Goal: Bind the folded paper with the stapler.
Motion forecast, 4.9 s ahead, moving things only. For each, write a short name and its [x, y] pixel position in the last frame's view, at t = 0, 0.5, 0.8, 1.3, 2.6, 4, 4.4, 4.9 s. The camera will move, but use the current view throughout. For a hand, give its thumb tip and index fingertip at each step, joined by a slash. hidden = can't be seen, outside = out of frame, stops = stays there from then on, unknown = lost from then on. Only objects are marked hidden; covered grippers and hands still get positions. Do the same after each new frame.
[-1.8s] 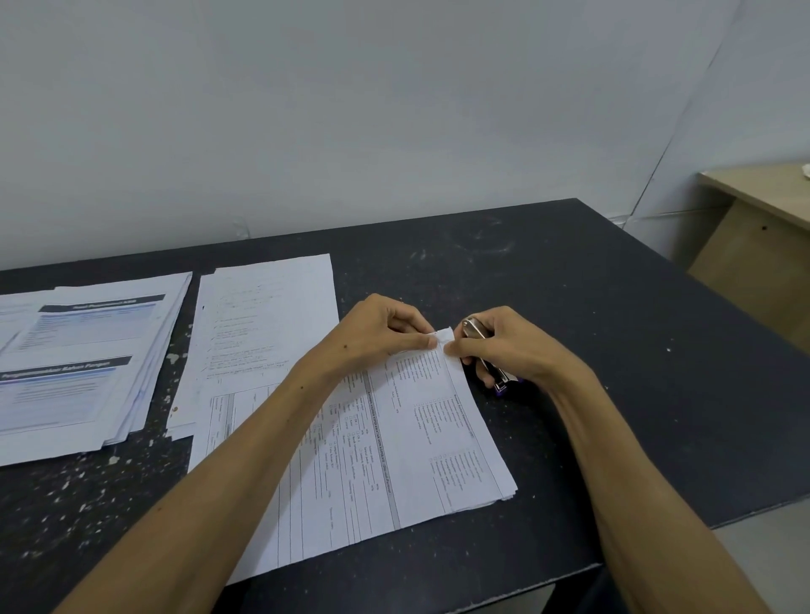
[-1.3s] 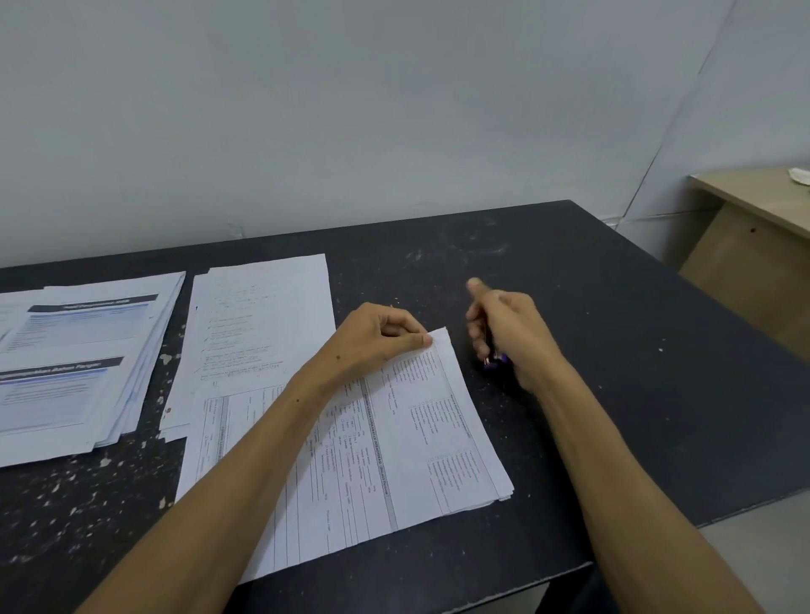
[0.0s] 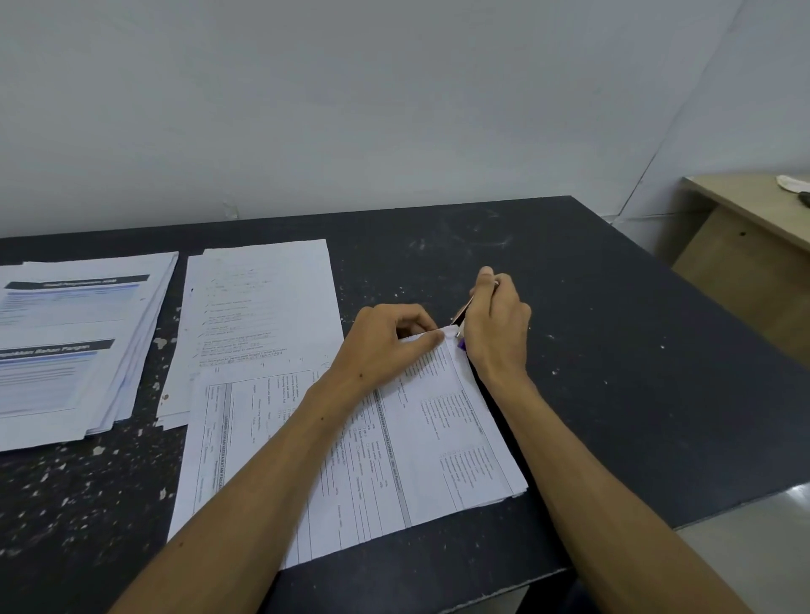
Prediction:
right hand: [493, 270]/[477, 297] [479, 266]/[465, 291] [480, 267]/[466, 293] [478, 265]/[465, 291] [463, 263]/[454, 295] [495, 262]/[485, 282] [488, 259]/[476, 282] [481, 266]/[483, 273]

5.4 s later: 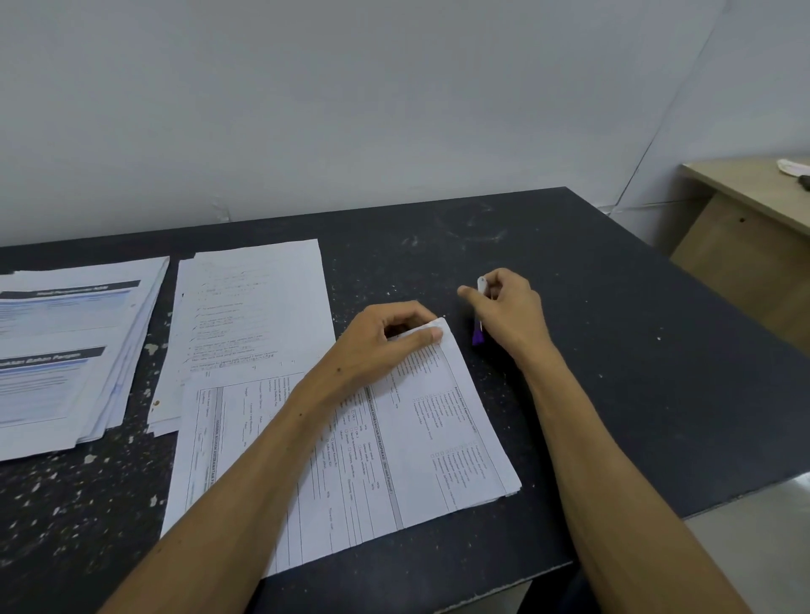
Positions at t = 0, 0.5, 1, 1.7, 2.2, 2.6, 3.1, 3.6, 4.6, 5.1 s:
small metal and purple stapler: [480, 311] [470, 315] [475, 327] [482, 330] stops
left hand: [439, 328]/[443, 327] [438, 325]/[441, 325] [433, 328]/[437, 318] [424, 337]/[428, 333] [428, 331]/[431, 327] [430, 329]/[432, 325] [433, 335]/[432, 331] [437, 335]/[439, 329] [436, 339]/[437, 330] [434, 329]/[439, 325]
right hand: [462, 284]/[475, 292] [450, 308]/[462, 299] [455, 291]/[454, 300] [435, 348]/[444, 341] [437, 345]/[440, 338] [438, 348]/[443, 336] [440, 342]/[446, 336] [443, 343]/[448, 337] [443, 345]/[447, 340] [468, 307]/[467, 297]

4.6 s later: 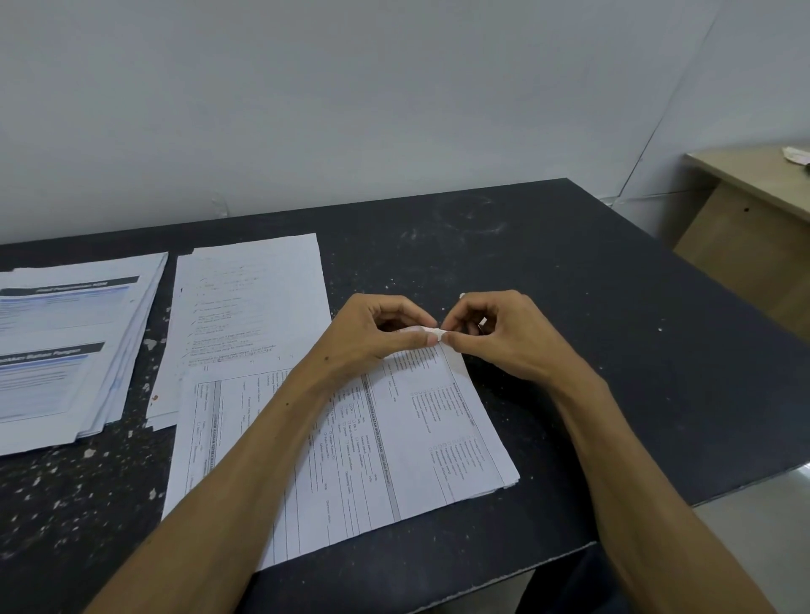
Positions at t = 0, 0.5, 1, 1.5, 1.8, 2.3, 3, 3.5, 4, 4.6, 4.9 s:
stack of printed white forms: [340, 432] [340, 431] [341, 430] [341, 428] [343, 435] [359, 445] [395, 457] [400, 457] stops
small metal and purple stapler: [481, 322] [481, 322] [495, 303] [470, 345] [469, 347] [460, 299] [443, 318] [446, 318] [442, 330] [443, 333] [446, 336]
left hand: [434, 331]/[435, 322] [433, 322]/[438, 317] [429, 311]/[430, 324] [433, 308]/[433, 321] [435, 311]/[435, 322] [426, 295]/[427, 301] [422, 302]/[423, 312] [423, 294]/[422, 311] [420, 292]/[424, 315] stops
right hand: [442, 338]/[445, 333] [467, 299]/[466, 289] [502, 286]/[481, 304] [453, 324]/[456, 333] [445, 324]/[458, 334] [430, 292]/[451, 308] [421, 305]/[436, 304] [427, 302]/[436, 308] [432, 299]/[436, 314] [436, 299]/[435, 318] [434, 301]/[439, 308]

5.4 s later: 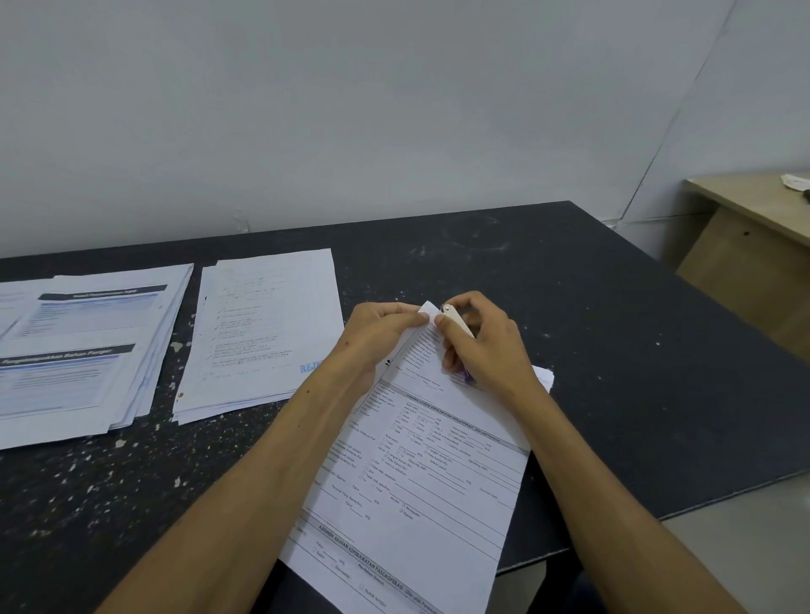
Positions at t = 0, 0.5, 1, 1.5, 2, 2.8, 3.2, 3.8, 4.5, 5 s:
small metal and purple stapler: [462, 337] [484, 319] [486, 325] [489, 332] [493, 340] [493, 340] [493, 340] [493, 340] [484, 299] [460, 294]
left hand: [428, 314]/[433, 317] [429, 316]/[431, 315] [433, 315]/[437, 317] [430, 319]/[437, 316] [434, 323]/[440, 315] [436, 328]/[442, 324] [446, 331]/[447, 330] [438, 321]/[438, 316] stops
right hand: [442, 313]/[446, 311] [465, 315]/[467, 292] [435, 319]/[435, 311] [436, 313]/[440, 312] [452, 311]/[459, 318] [458, 316]/[461, 328] [447, 303]/[439, 314] [460, 321]/[475, 319] [505, 267]/[488, 286] [470, 263]/[469, 275]

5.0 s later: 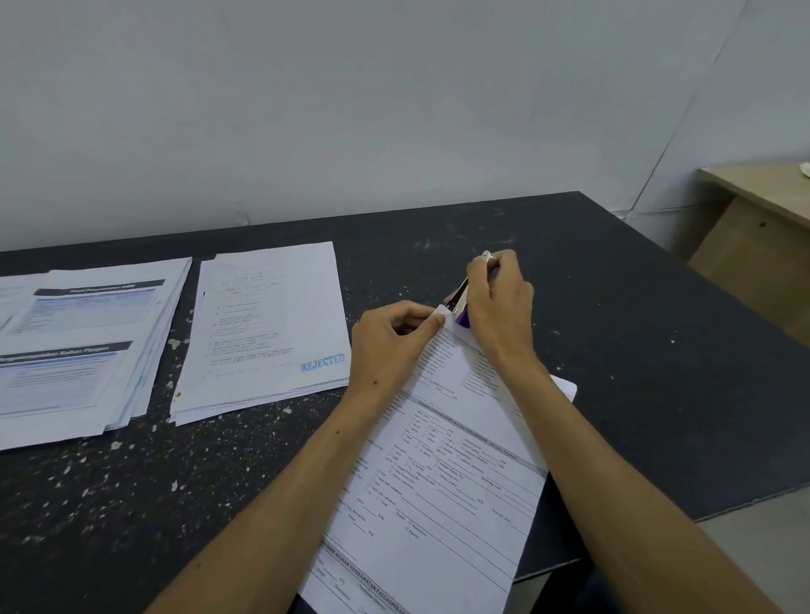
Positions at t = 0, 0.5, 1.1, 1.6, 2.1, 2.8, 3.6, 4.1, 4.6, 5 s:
small metal and purple stapler: [467, 291] [457, 292] [458, 293] [457, 293] [457, 296] [457, 300] [467, 295] [507, 293] [516, 295] [505, 305]
left hand: [440, 314]/[440, 308] [443, 314]/[433, 314] [445, 316]/[433, 317] [445, 318]/[435, 318] [437, 328]/[436, 315] [446, 330]/[443, 323] [439, 327]/[432, 304] stops
right hand: [477, 257]/[476, 269] [471, 256]/[463, 272] [475, 260]/[468, 272] [474, 260]/[466, 273] [472, 255]/[462, 275] [474, 256]/[460, 284] [491, 253]/[471, 271] [527, 250]/[520, 264] [495, 283]/[508, 287] [478, 295]/[487, 282]

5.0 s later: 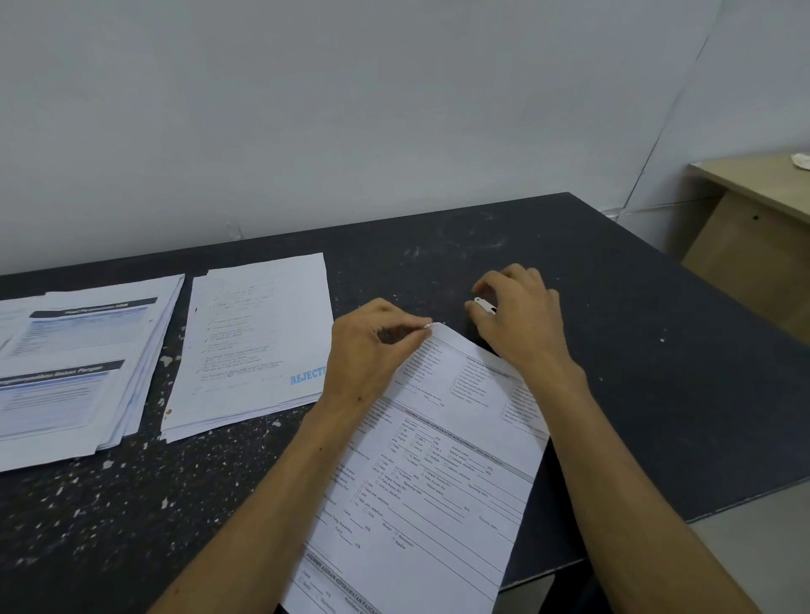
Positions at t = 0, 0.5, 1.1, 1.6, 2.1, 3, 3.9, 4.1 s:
stack of printed white forms: [405, 479] [398, 476] [400, 477] [398, 469] [414, 412] [464, 321] [545, 259] [547, 258]
left hand: [425, 330]/[424, 313] [416, 353]/[416, 344] [419, 350]/[418, 342] [424, 316]/[425, 316] [392, 259]/[395, 287] [416, 282]/[422, 274] [502, 284]/[493, 272] [502, 289]/[498, 269]
right hand: [465, 301]/[474, 287] [445, 348]/[436, 344] [436, 346]/[436, 340] [425, 323]/[432, 319] [476, 311]/[478, 310] [519, 282]/[507, 277] [596, 261]/[614, 245] [607, 254]/[633, 243]

